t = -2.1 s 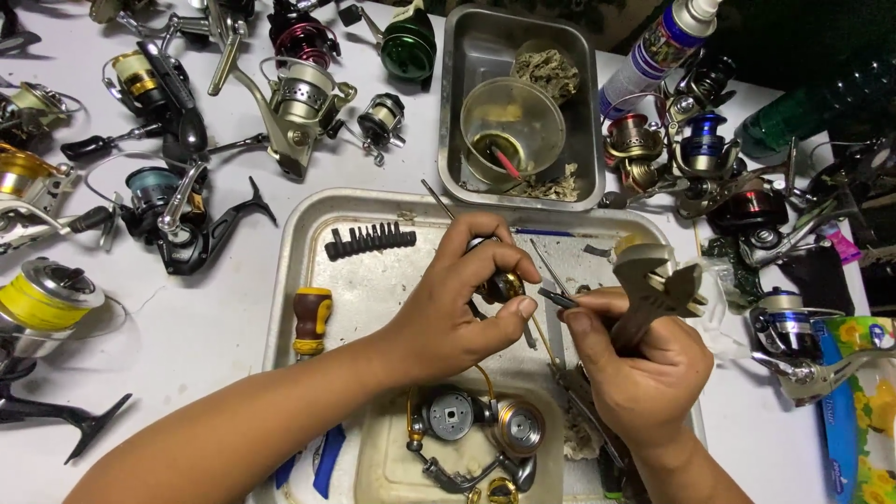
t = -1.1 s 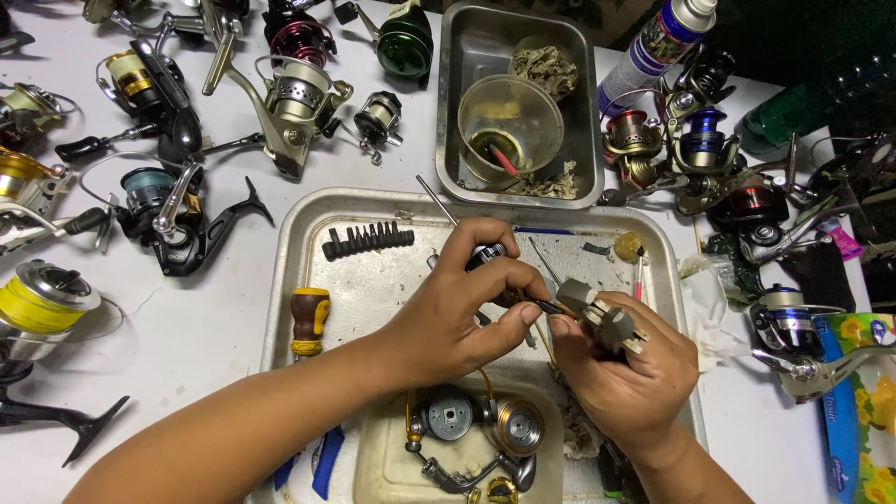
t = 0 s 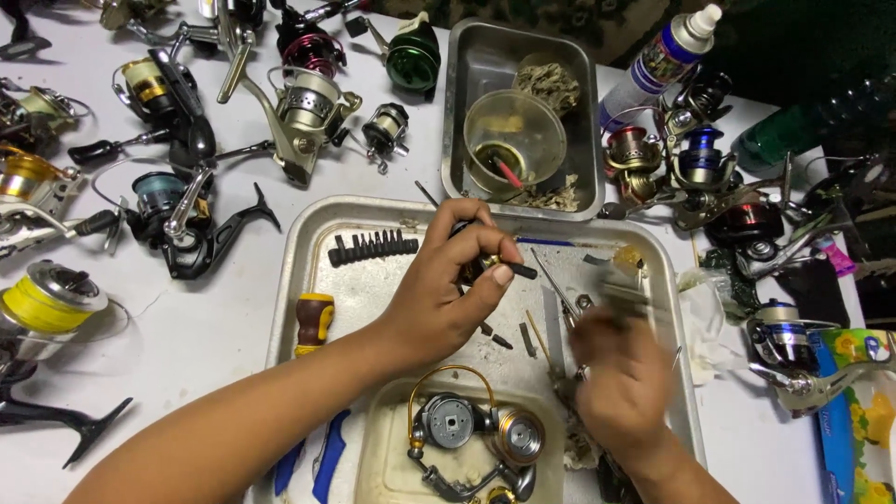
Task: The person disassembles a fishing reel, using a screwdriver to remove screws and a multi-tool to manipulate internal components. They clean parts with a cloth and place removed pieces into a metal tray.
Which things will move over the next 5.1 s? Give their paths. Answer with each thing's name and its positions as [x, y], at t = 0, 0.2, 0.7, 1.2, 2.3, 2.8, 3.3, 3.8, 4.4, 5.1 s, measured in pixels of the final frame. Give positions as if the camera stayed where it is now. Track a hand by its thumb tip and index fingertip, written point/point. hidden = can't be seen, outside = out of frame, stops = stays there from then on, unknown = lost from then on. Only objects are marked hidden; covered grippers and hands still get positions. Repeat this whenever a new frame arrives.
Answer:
black and gold fishing reel body with shaft: [473, 260] [482, 263] [505, 282] [510, 288] [493, 272] [473, 254] [474, 250] [502, 279] [511, 285] [515, 288]
adjustable wrench: [622, 294] [587, 296] [616, 308] [625, 335] [671, 311] [627, 287] [713, 303] [634, 268] [630, 300] [632, 305]
black screwdriver bit: [521, 270] [528, 281] [549, 303] [555, 309] [540, 283] [519, 260] [522, 257] [548, 296] [555, 297] [558, 300]
left hand: [509, 270]/[518, 262] [513, 277]/[524, 270] [534, 307]/[544, 289] [540, 321]/[546, 287] [526, 288]/[534, 277] [506, 263]/[515, 253] [507, 261]/[514, 254] [531, 296]/[535, 280] [542, 308]/[547, 280] [550, 314]/[553, 281]
right hand: [604, 331]/[586, 331] [584, 339]/[576, 330] [558, 321]/[568, 308] [563, 324]/[576, 317] [610, 329]/[617, 297] [610, 320]/[585, 321] [609, 338]/[602, 321] [567, 309]/[583, 274] [580, 307]/[578, 306] [580, 308]/[581, 305]

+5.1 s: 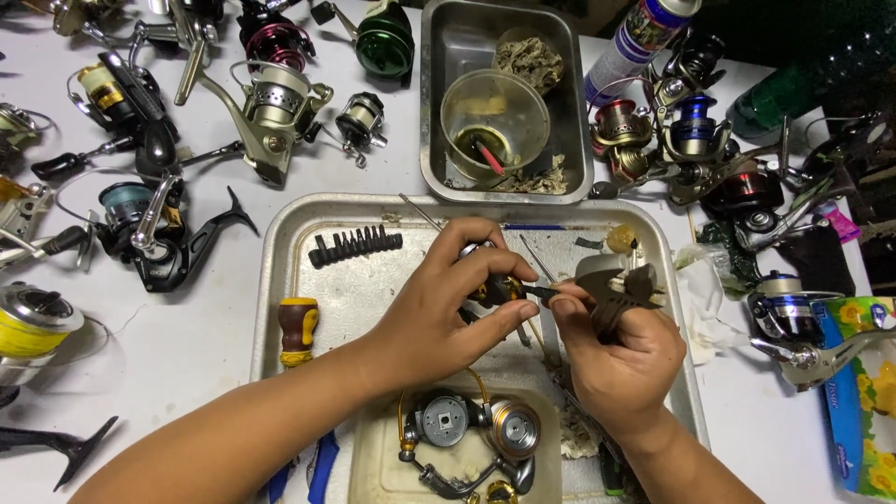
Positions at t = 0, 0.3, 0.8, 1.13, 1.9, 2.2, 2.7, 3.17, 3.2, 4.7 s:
black and gold fishing reel body with shaft: [491, 284] [492, 283] [486, 283] [487, 282] [454, 250] [449, 247] [478, 274] [484, 282] [484, 282] [477, 274]
adjustable wrench: [617, 291] [608, 302] [593, 319] [592, 322] [612, 252] [626, 253] [589, 264] [605, 290] [605, 291] [598, 286]
black screwdriver bit: [542, 291] [539, 293] [532, 296] [533, 296] [502, 252] [496, 244] [529, 287] [537, 288] [537, 289] [526, 289]
left hand: [529, 309]/[531, 274] [529, 311]/[533, 275] [526, 311]/[534, 285] [522, 309]/[530, 288] [486, 256]/[494, 246] [481, 251]/[490, 241] [508, 292]/[516, 278] [515, 306]/[517, 273] [515, 306]/[517, 273] [508, 293]/[518, 278]
right hand: [564, 298]/[566, 294] [560, 301]/[560, 307] [558, 306]/[556, 315] [556, 309]/[555, 303] [598, 298]/[579, 286] [595, 293]/[577, 282] [538, 305]/[552, 277] [551, 301]/[563, 299] [551, 301]/[562, 299] [568, 310]/[575, 305]

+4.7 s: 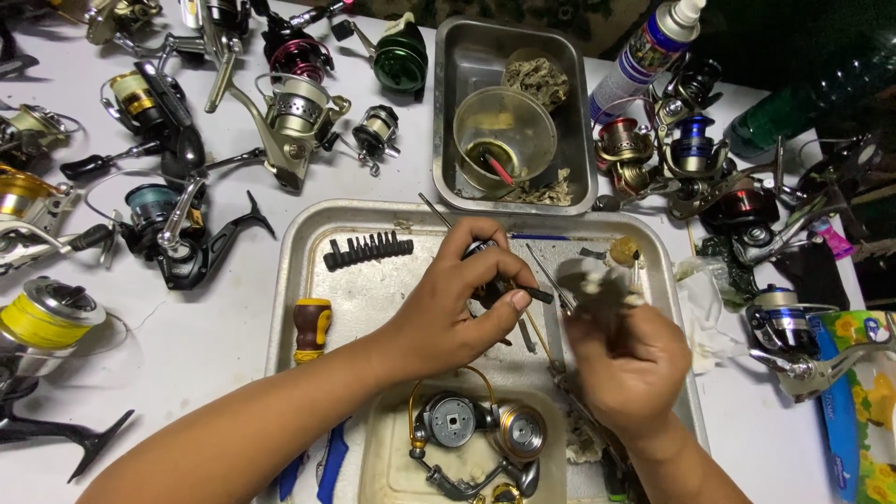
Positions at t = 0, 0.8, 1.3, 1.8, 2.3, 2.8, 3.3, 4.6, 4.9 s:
black and gold fishing reel body with shaft: [491, 279] [459, 252] [472, 254] [499, 285] [500, 286] [502, 288] [503, 288] [461, 253] [475, 254]
adjustable wrench: [605, 294] [674, 292] [681, 258] [630, 285] [607, 301] [588, 308] [561, 341] [563, 266] [635, 263]
black screwdriver bit: [538, 294] [507, 253] [520, 262] [555, 298] [545, 302] [535, 299] [548, 308] [509, 256] [524, 261]
left hand: [521, 297]/[529, 284] [493, 257]/[500, 249] [507, 270]/[511, 260] [532, 315]/[536, 276] [534, 312]/[533, 280] [534, 315]/[536, 283] [525, 308]/[547, 287] [497, 261]/[505, 251] [506, 270]/[516, 258]
right hand: [576, 317]/[583, 312] [606, 335]/[611, 302] [593, 307]/[599, 280] [565, 313]/[574, 298] [554, 317]/[569, 306] [552, 314]/[569, 328] [561, 327]/[564, 307] [586, 314]/[572, 306] [597, 305]/[587, 291]

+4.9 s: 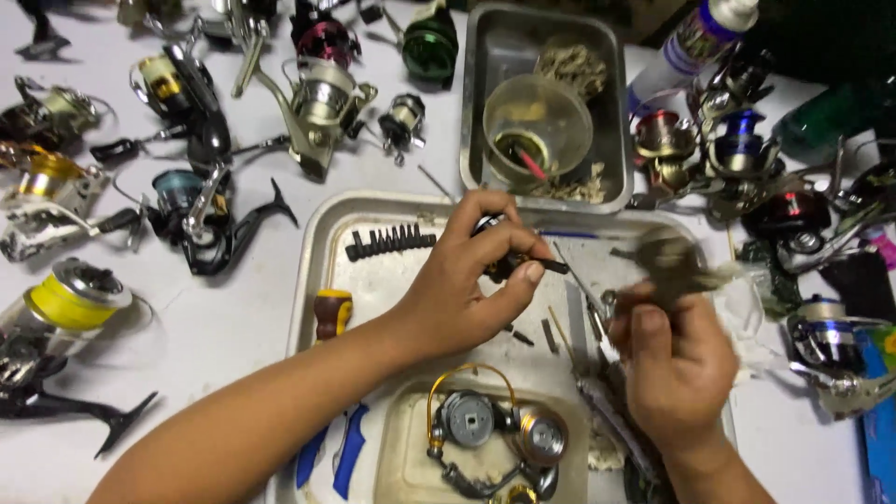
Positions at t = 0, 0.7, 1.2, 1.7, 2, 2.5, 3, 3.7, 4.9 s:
black and gold fishing reel body with shaft: [501, 256] [525, 289] [527, 291] [526, 291] [525, 291] [523, 290] [510, 278] [484, 247] [513, 280]
adjustable wrench: [671, 270] [623, 308] [610, 311] [609, 320] [602, 326] [597, 321] [608, 289] [618, 268] [622, 282]
black screwdriver bit: [553, 266] [571, 305] [557, 303] hidden hidden hidden [558, 297] [534, 244] [561, 293]
left hand: [534, 275]/[544, 262] [553, 317]/[563, 287] [555, 315]/[559, 289] [556, 318]/[560, 292] [551, 320]/[563, 292] [550, 314]/[556, 293] [541, 296]/[546, 283] [514, 246]/[517, 235] [546, 298]/[548, 285]
right hand: [628, 313]/[616, 297] [580, 318]/[594, 312] [575, 318]/[592, 340] [570, 321]/[582, 337] [572, 323]/[579, 336] [573, 322]/[587, 337] [593, 327]/[612, 339] [624, 319]/[611, 295] [572, 312]/[580, 290]

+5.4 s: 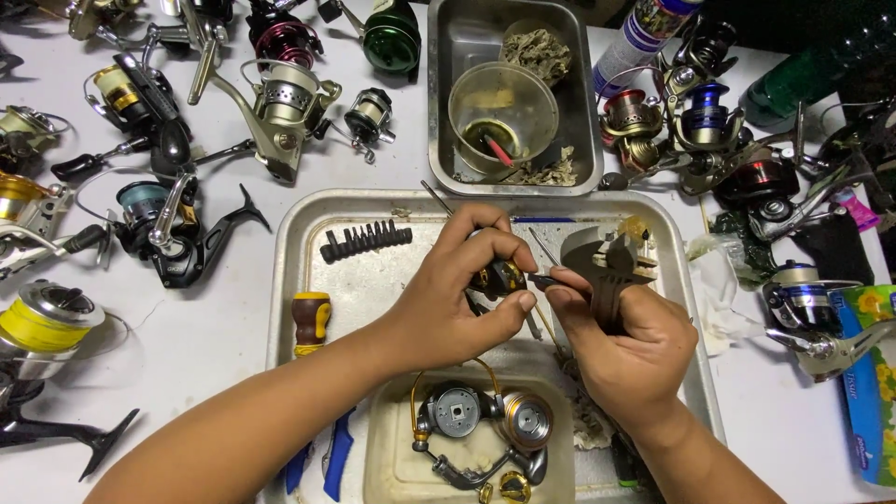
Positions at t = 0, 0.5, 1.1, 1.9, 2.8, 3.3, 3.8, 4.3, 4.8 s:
black and gold fishing reel body with shaft: [494, 273] [495, 271] [492, 267] [466, 210] [532, 192] [529, 205] [524, 211] [517, 205] [484, 183]
adjustable wrench: [606, 270] [589, 271] [574, 275] [620, 222] [666, 156] [650, 207] [626, 230] [615, 232] [578, 190]
black screwdriver bit: [543, 280] [537, 280] [532, 251] [524, 202] [597, 197] [581, 215] [564, 218] [551, 200] [538, 182]
left hand: [527, 296]/[530, 268] [529, 292]/[530, 268] [524, 285]/[525, 269] [507, 208]/[511, 199] [578, 200]/[578, 187] [565, 227]/[565, 197] [563, 229]/[561, 204] [554, 226]/[557, 210] [520, 185]/[525, 175]
right hand: [558, 291]/[564, 293] [551, 292]/[561, 281] [550, 292]/[591, 339] [616, 272]/[604, 256] [601, 231]/[612, 195] [596, 233]/[601, 220] [588, 240]/[609, 277] [582, 239]/[603, 276] [592, 230]/[572, 228]

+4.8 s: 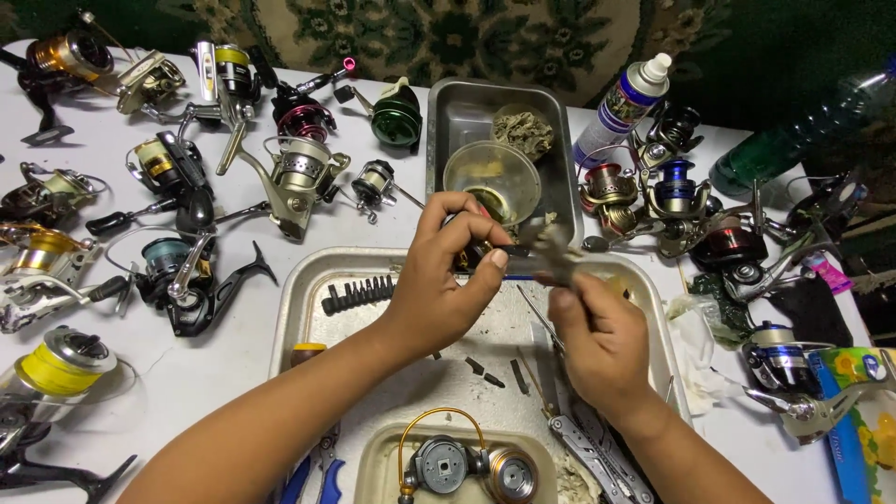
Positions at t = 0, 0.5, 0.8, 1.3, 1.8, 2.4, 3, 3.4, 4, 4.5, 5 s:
black and gold fishing reel body with shaft: [469, 251] [463, 246] [462, 246] [496, 273] [498, 276] [497, 275] [463, 241] [461, 241] [489, 263] [501, 275] [502, 277]
adjustable wrench: [554, 256] [556, 248] [578, 252] [612, 263] [605, 276] [592, 283] [561, 248] [584, 262] [581, 241] [594, 271] [590, 271]
black screwdriver bit: [515, 251] [509, 242] [507, 241] [544, 281] [540, 284] [541, 286] [508, 240] [504, 237] [534, 270] [544, 287] [542, 286]
left hand: [500, 254]/[505, 244] [495, 248]/[500, 239] [496, 247]/[499, 239] [529, 290]/[531, 272] [533, 292]/[530, 268] [531, 288]/[532, 274] [492, 243]/[491, 235] [490, 239]/[490, 231] [521, 273]/[520, 261] [533, 295]/[532, 265] [532, 293]/[532, 268]
right hand: [568, 292]/[550, 290] [571, 294]/[547, 296] [579, 292]/[553, 295] [561, 286]/[568, 272] [554, 290]/[563, 280] [557, 293]/[562, 288] [580, 286]/[560, 277] [592, 286]/[573, 281] [547, 291]/[559, 264] [555, 296]/[566, 286] [556, 289]/[562, 288]

